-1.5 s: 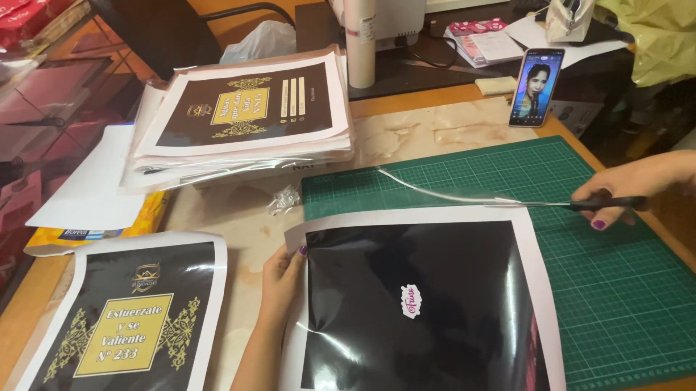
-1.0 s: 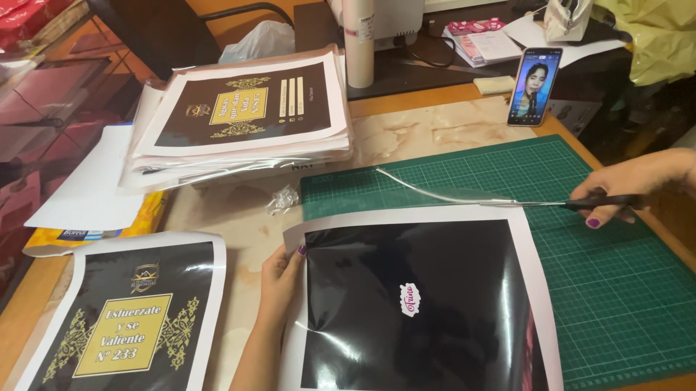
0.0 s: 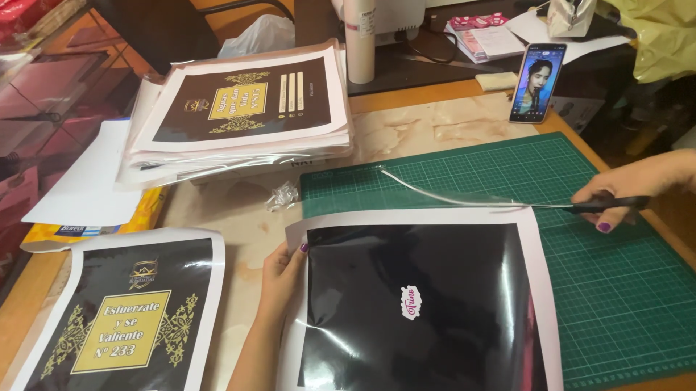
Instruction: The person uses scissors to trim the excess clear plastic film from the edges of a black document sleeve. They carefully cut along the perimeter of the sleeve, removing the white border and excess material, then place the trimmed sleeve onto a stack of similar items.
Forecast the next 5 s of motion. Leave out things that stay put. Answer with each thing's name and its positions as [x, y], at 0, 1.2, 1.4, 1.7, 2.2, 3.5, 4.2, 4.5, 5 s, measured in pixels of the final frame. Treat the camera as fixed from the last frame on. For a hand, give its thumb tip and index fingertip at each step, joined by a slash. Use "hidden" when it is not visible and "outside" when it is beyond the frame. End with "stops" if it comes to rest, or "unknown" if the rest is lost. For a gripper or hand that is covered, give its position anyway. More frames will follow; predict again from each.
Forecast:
black-handled scissors: [576, 206] [565, 204] [565, 203] [567, 203] [568, 203] [615, 208] [569, 197] [574, 200] [595, 198]
right hand: [595, 235]/[601, 223] [582, 233]/[597, 214] [581, 235]/[598, 205] [587, 237]/[600, 207] [586, 235]/[602, 212] [637, 233]/[634, 241] [585, 230]/[585, 227] [588, 230]/[591, 225] [622, 217]/[618, 216]

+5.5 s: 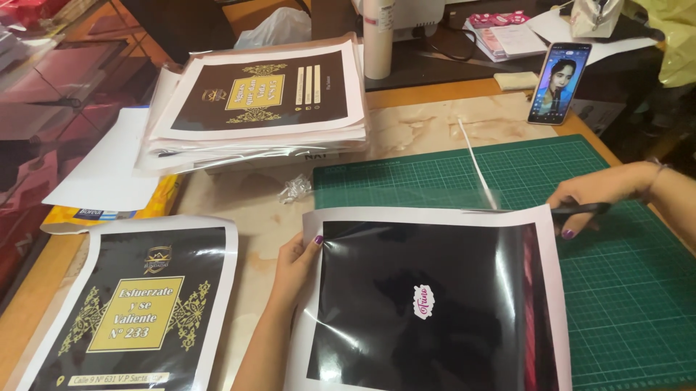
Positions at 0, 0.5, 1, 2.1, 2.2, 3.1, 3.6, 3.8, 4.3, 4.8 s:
black-handled scissors: [552, 211] [553, 213] [550, 213] [497, 208] [496, 208] [494, 210] [478, 211] [477, 210] [478, 212] [473, 209]
right hand: [564, 240]/[552, 239] [557, 237]/[550, 233] [549, 235]/[550, 233] [520, 224]/[526, 217] [505, 231]/[520, 226] [511, 234]/[518, 235] [494, 233]/[487, 238] [499, 226]/[499, 229] [495, 231]/[500, 230] [494, 224]/[496, 224]

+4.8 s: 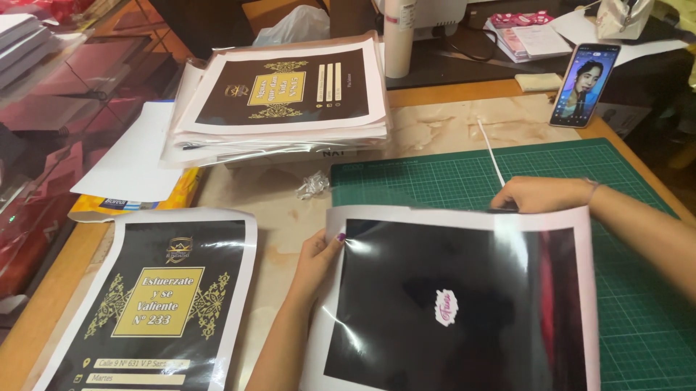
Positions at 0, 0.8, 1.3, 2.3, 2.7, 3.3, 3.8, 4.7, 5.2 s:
black-handled scissors: [492, 211] [474, 218] [474, 218] [451, 213] [436, 213] [425, 213] [419, 212] [512, 212] [522, 166]
black laminated sheet with pink logo: [446, 307] [442, 313] [444, 314] [448, 316] [454, 318] [455, 320] [456, 321] [445, 315] [448, 301]
left hand: [343, 236]/[349, 234] [349, 233]/[353, 238] [350, 234]/[353, 236] [345, 231]/[351, 240] [346, 229]/[352, 241] [351, 231]/[357, 245] [350, 232]/[359, 241] [359, 235]/[360, 218] [412, 238]/[403, 219]
right hand: [513, 226]/[515, 227] [480, 251]/[479, 240] [486, 244]/[485, 235] [465, 233]/[466, 223] [448, 235]/[447, 224] [436, 230]/[437, 221] [428, 230]/[431, 221] [530, 241]/[526, 234] [514, 197]/[514, 186]

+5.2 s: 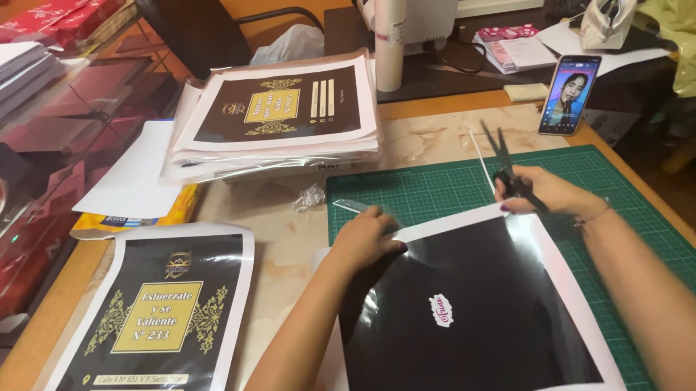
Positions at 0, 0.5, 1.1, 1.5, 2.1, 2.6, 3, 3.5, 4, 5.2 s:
black-handled scissors: [508, 176] [514, 156] [514, 173] [542, 139] [550, 134] [532, 158] [520, 193] [532, 192] [525, 186] [510, 226]
black laminated sheet with pink logo: [440, 311] [415, 273] [407, 248] [418, 251] [428, 223] [379, 207] [355, 211] [372, 218] [381, 214] [393, 302]
left hand: [403, 249]/[394, 230] [354, 229]/[356, 220] [333, 240]/[338, 224] [344, 244]/[346, 228] [352, 239]/[348, 225] [331, 270]/[324, 256] [332, 289]/[317, 270] [384, 302]/[351, 274] [371, 288]/[405, 292] [401, 196]/[394, 191]
right hand: [501, 206]/[501, 195] [497, 191]/[497, 180] [509, 204]/[501, 191] [514, 175]/[524, 159] [521, 159]/[529, 154] [524, 178]/[507, 183] [508, 212]/[500, 214] [511, 207]/[518, 217] [492, 214]/[503, 200] [508, 257]/[506, 242]

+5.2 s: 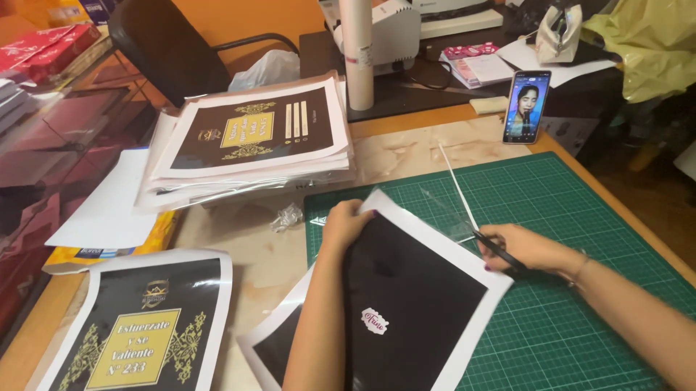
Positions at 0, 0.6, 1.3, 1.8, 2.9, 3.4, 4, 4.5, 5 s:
black-handled scissors: [481, 238] [547, 266] [552, 267] [552, 270] [516, 255] [508, 250] [506, 255] [499, 249] [484, 246]
black laminated sheet with pink logo: [374, 320] [370, 320] [374, 324] [374, 325] [382, 330] [386, 334] [395, 339] [398, 342] [401, 346]
left hand: [375, 214]/[369, 209] [346, 218]/[339, 229] [346, 218]/[345, 224] [347, 218]/[347, 222] [361, 219]/[358, 227] [370, 218]/[370, 224] [387, 221]/[381, 230] [391, 222]/[389, 228] [402, 225]/[395, 233]
right hand: [480, 268]/[478, 253] [554, 302]/[579, 284] [550, 302]/[581, 281] [549, 302]/[582, 283] [514, 285]/[535, 277] [508, 274]/[525, 273] [503, 279]/[529, 278] [498, 270]/[517, 272] [491, 261]/[508, 263]

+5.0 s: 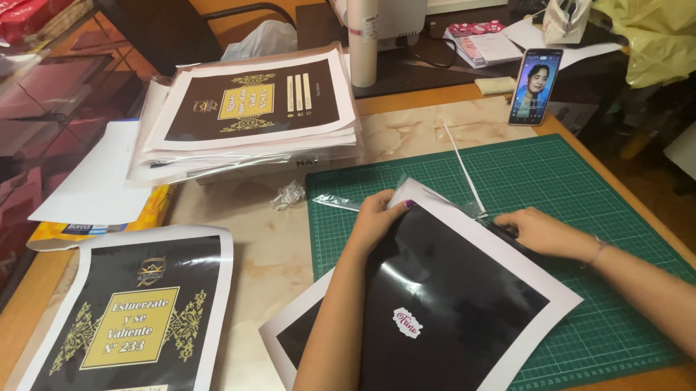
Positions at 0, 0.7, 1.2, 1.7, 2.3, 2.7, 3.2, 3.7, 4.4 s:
black-handled scissors: [490, 225] [480, 220] [472, 216] [519, 228] [485, 206] [499, 193] [481, 174] [532, 175] [523, 199]
black laminated sheet with pink logo: [407, 323] [410, 326] [413, 327] [411, 327] [411, 327] [412, 327] [414, 305] [414, 280] [419, 289]
left hand: [411, 202]/[403, 210] [410, 195]/[408, 215] [415, 202]/[420, 210] [412, 199]/[416, 207] [415, 202]/[417, 209] [417, 202]/[417, 209] [403, 226]/[396, 209] [315, 243]/[299, 226] [320, 248]/[326, 237]
right hand: [496, 241]/[514, 242] [478, 234]/[479, 238] [472, 237]/[474, 228] [521, 259]/[531, 256] [474, 235]/[486, 235] [484, 219]/[487, 223] [470, 197]/[481, 198] [502, 201]/[511, 204] [508, 225]/[522, 224]

